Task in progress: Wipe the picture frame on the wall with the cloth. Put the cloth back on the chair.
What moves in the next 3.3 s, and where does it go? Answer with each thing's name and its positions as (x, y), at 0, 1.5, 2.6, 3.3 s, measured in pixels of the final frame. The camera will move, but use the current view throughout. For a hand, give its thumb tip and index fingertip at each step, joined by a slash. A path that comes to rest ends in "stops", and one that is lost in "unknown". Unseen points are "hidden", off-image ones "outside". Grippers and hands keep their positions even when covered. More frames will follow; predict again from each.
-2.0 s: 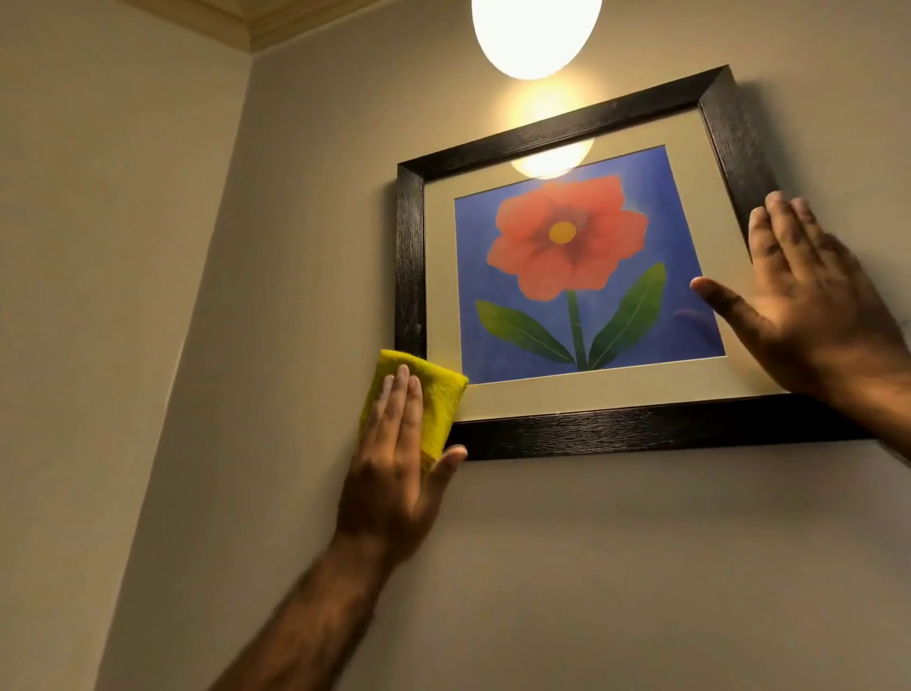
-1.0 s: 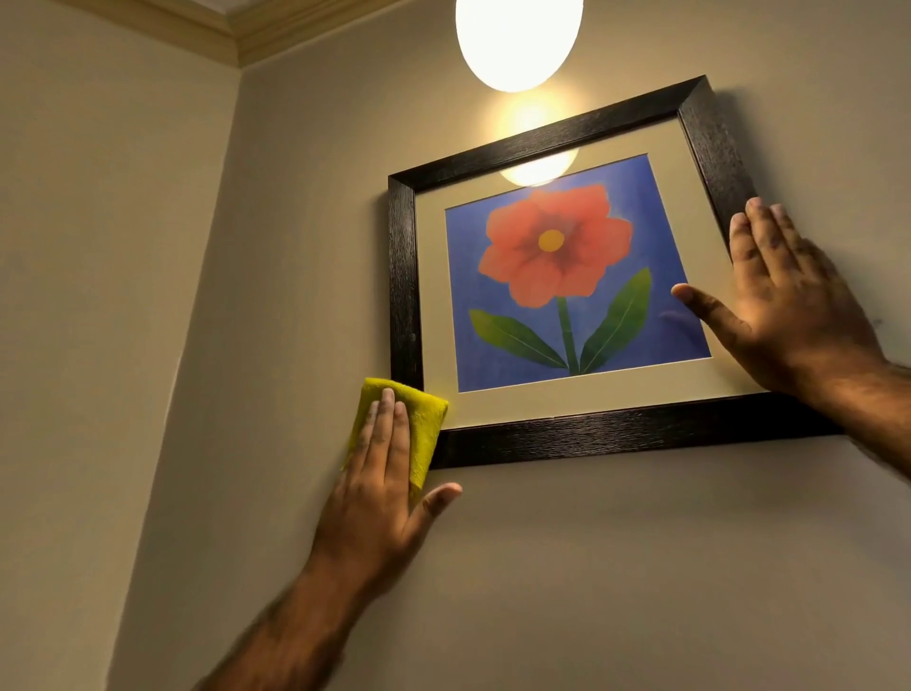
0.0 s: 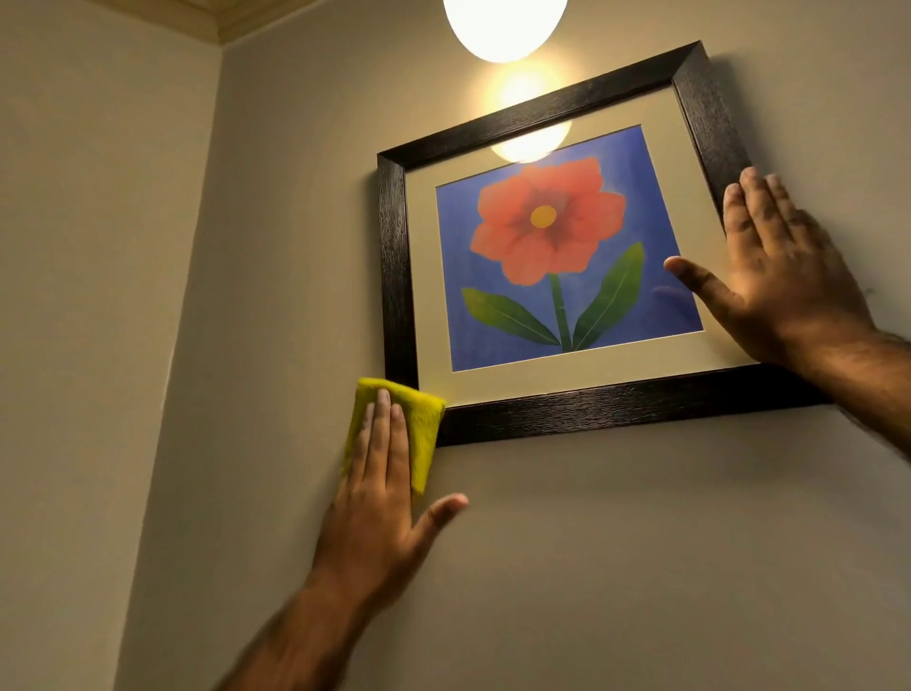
folded yellow cloth: (397, 429) (391, 361) (226, 491) outside
left hand: (459, 496)/(394, 405) (379, 337)/(383, 318) (184, 478)/(183, 466) outside
right hand: (681, 258)/(746, 184) (676, 261)/(743, 185) (236, 497)/(249, 503) outside

